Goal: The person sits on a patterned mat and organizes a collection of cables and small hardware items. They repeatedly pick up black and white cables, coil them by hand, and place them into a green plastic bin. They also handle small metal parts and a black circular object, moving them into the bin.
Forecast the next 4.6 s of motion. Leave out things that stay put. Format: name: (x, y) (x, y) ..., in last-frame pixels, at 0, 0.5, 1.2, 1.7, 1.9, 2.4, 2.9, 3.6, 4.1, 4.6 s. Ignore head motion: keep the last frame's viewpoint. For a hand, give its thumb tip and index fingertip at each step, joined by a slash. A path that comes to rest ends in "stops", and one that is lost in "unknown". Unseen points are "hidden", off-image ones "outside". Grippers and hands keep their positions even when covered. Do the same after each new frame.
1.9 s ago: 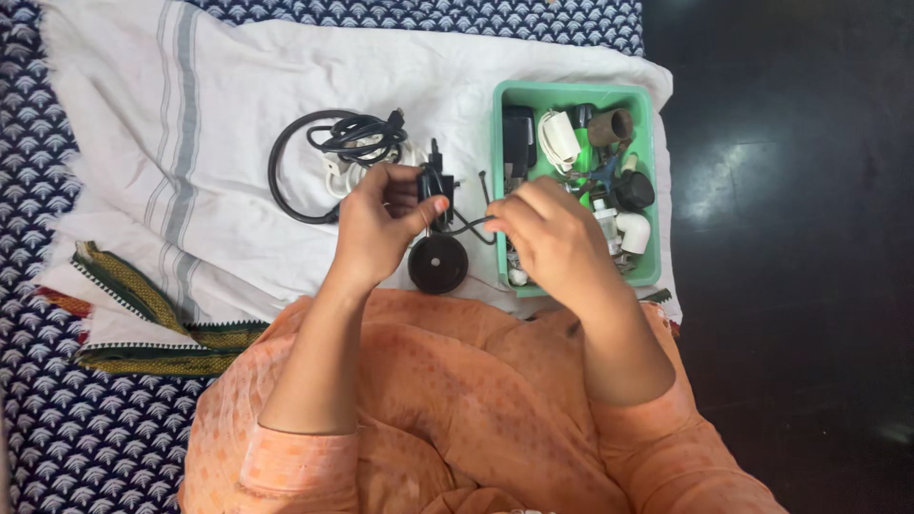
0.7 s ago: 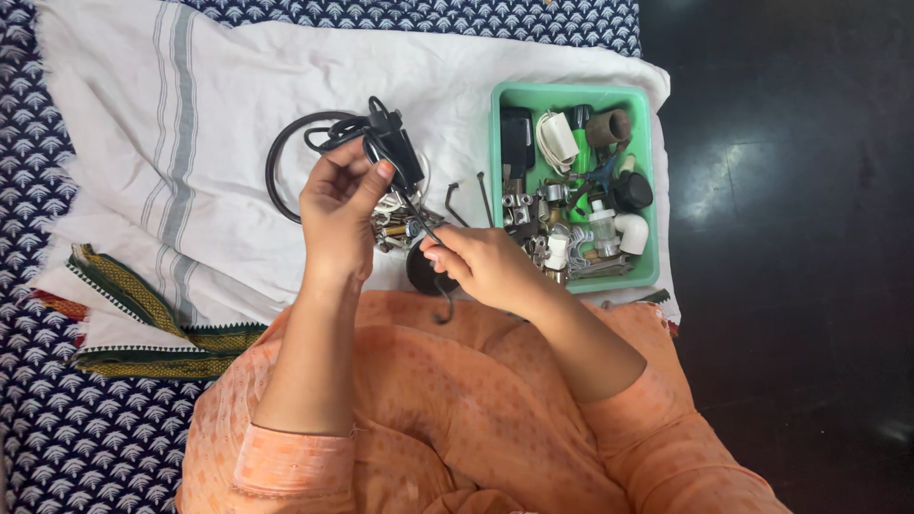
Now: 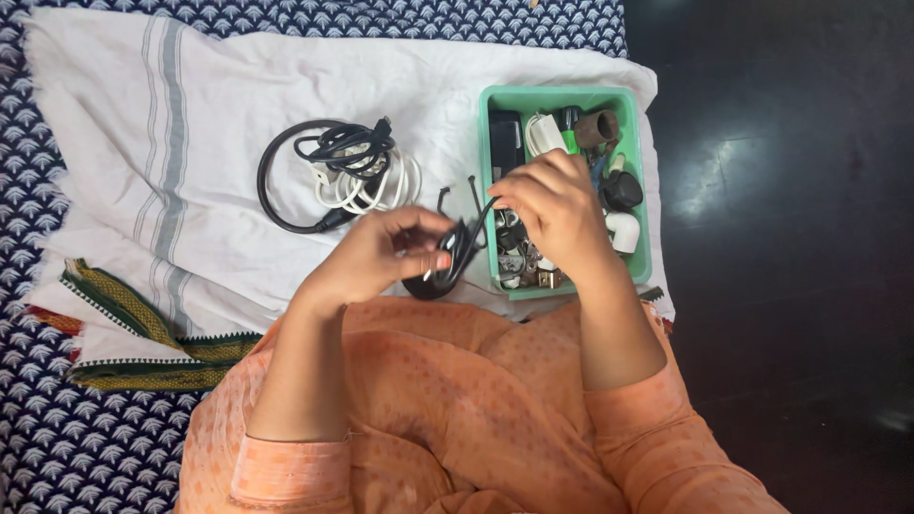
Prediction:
black charger with cable: (456, 251) (468, 252) (416, 174) (414, 179) (395, 155) (414, 164) (437, 181) (436, 175) (439, 185) (433, 180)
left hand: (447, 264)/(451, 232) (446, 265)/(459, 237) (399, 188)/(394, 160) (393, 190)/(389, 160) (378, 174)/(370, 151) (406, 180)/(394, 154) (433, 203)/(418, 168) (430, 201)/(413, 168) (440, 207)/(415, 181) (432, 200)/(398, 156)
right hand: (498, 198)/(496, 190) (494, 211)/(475, 203) (454, 214)/(472, 196) (463, 220)/(453, 210) (441, 248)/(430, 236) (450, 222)/(460, 209) (464, 202)/(463, 195) (459, 202)/(460, 182) (463, 207)/(459, 192) (438, 214)/(452, 180)

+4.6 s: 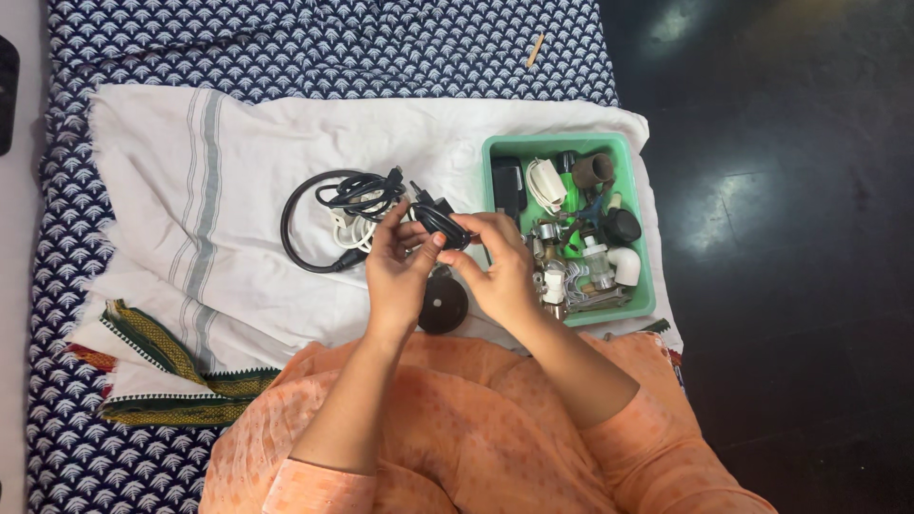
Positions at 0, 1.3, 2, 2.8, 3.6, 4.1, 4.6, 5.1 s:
black charger with cable: (440, 221) (439, 234) (435, 236) (427, 231) (417, 230) (432, 237) (469, 226) (549, 201)
left hand: (440, 240)/(409, 201) (400, 222)/(427, 210) (437, 231)/(426, 211) (440, 228)/(419, 208) (415, 218)/(405, 202) (437, 232)/(427, 223) (427, 230)/(419, 207) (392, 227)/(379, 211)
right hand: (445, 252)/(456, 221) (465, 241)/(465, 224) (450, 255)/(454, 229) (451, 248)/(463, 240) (454, 254)/(461, 247) (460, 239)/(453, 231) (478, 228)/(469, 218) (543, 202)/(555, 200)

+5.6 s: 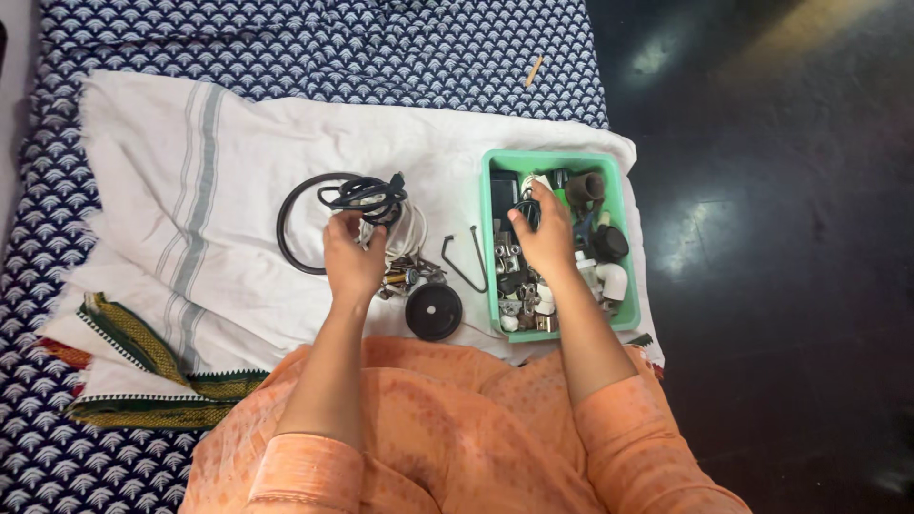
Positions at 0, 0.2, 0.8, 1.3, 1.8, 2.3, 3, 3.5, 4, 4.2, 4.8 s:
black power cord with plug: (366, 197) (371, 198) (357, 187) (447, 232) (437, 237) (439, 250) (550, 186) (533, 189) (462, 193) (437, 227) (448, 247)
left hand: (382, 227)/(357, 212) (376, 231)/(343, 188) (371, 213)/(349, 212) (425, 238)/(435, 239) (431, 243)/(412, 217) (432, 238)/(418, 238) (385, 218)/(374, 215) (387, 238)/(364, 207) (435, 227)/(400, 189) (443, 239)/(417, 202) (444, 240)/(438, 215)
right hand: (513, 214)/(535, 182) (499, 220)/(520, 184) (496, 223)/(506, 198) (485, 218)/(464, 219) (461, 236)/(449, 230) (446, 249)/(443, 238) (569, 193)/(564, 199) (544, 200)/(542, 200) (492, 215)/(492, 207) (472, 232)/(471, 224) (465, 241)/(472, 222)

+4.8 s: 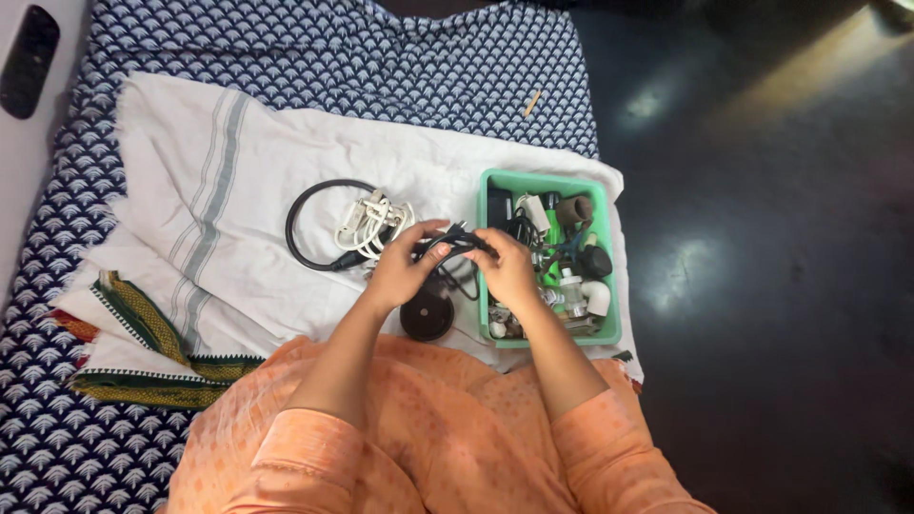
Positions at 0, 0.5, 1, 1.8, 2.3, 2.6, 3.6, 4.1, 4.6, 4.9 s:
black power cord with plug: (451, 248) (446, 270) (434, 264) (453, 263) (455, 266) (452, 263) (440, 255) (449, 252) (369, 223) (351, 236)
left hand: (447, 248)/(443, 225) (443, 269)/(432, 252) (411, 249)/(400, 230) (448, 266)/(429, 234) (445, 265)/(428, 260) (441, 262)/(430, 256) (403, 228)/(373, 206) (443, 270)/(439, 242) (323, 213)/(346, 227) (311, 208)/(322, 233)
right hand: (467, 251)/(475, 233) (459, 261)/(467, 251) (456, 270)/(456, 245) (471, 263)/(469, 239) (476, 262)/(471, 236) (471, 260)/(474, 232) (485, 242)/(471, 250) (494, 238)/(480, 246) (514, 226)/(503, 236) (584, 221)/(570, 226)

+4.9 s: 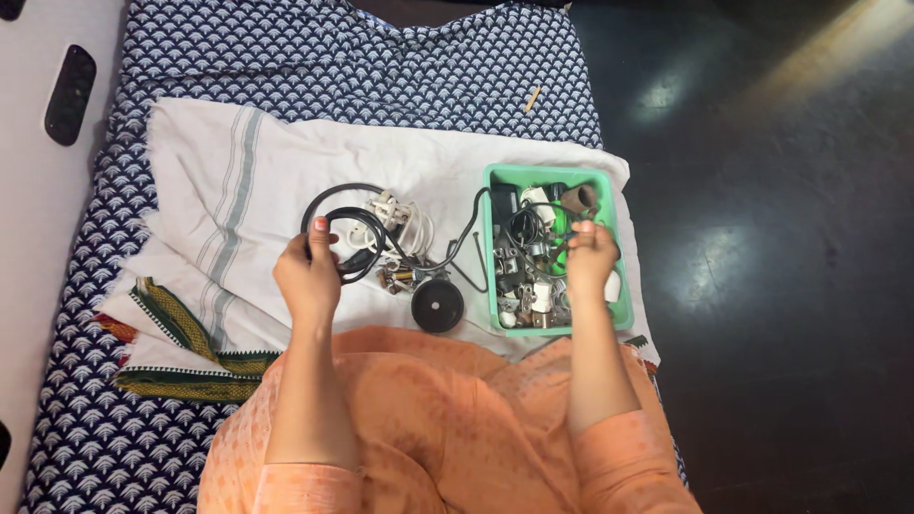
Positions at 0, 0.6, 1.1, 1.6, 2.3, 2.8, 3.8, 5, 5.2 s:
black power cord with plug: (360, 244) (301, 232) (366, 234) (438, 265) (443, 261) (494, 228) (465, 247) stops
left hand: (321, 219)/(334, 242) (240, 240)/(258, 237) (319, 231)/(332, 228) (425, 251)/(438, 255) (448, 263)/(441, 234) (402, 245)/(401, 219) (437, 279)/(447, 259) (441, 246)/(421, 246) (441, 248)/(425, 256)
right hand: (586, 223)/(573, 228) (651, 234)/(648, 242) (560, 226)/(575, 211) (457, 267)/(459, 231) (448, 286)/(448, 249) (511, 239)/(518, 219) (483, 257)/(479, 244) (471, 268)/(475, 257) (475, 265)/(482, 257)

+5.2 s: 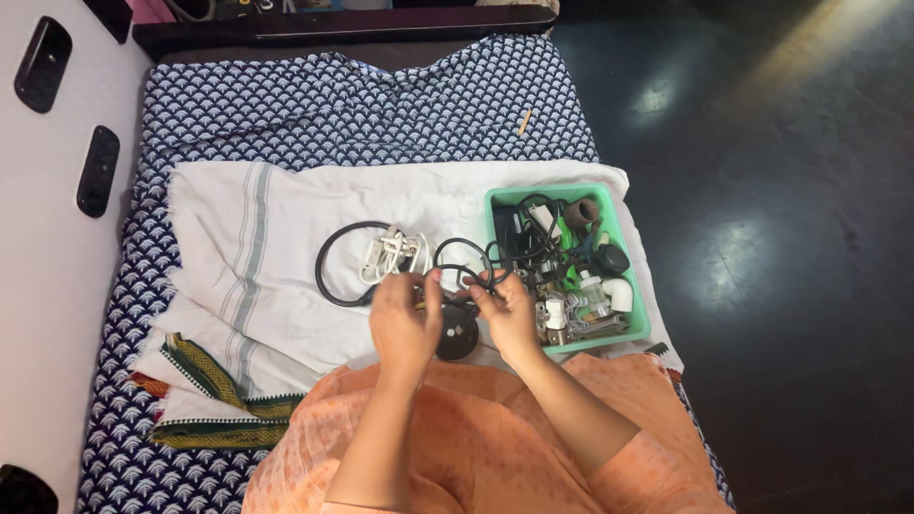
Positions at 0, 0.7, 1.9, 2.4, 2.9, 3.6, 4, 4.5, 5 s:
black power cord with plug: (463, 268) (447, 282) (387, 274) (448, 304) (459, 311) (346, 252) (392, 254) (448, 299) (458, 278)
left hand: (438, 276)/(423, 285) (469, 305)/(451, 282) (357, 257)/(374, 274) (447, 292)/(456, 301) (448, 293)/(445, 322) (282, 247)/(311, 258) (407, 243)/(403, 244) (433, 269)/(443, 295) (443, 263)/(449, 280)
right hand: (474, 289)/(480, 280) (463, 323)/(452, 316) (480, 318)/(482, 305) (450, 338)/(458, 328) (489, 285)/(468, 274) (467, 275)/(458, 258) (440, 305)/(438, 299) (447, 292)/(452, 284) (482, 255)/(465, 239)

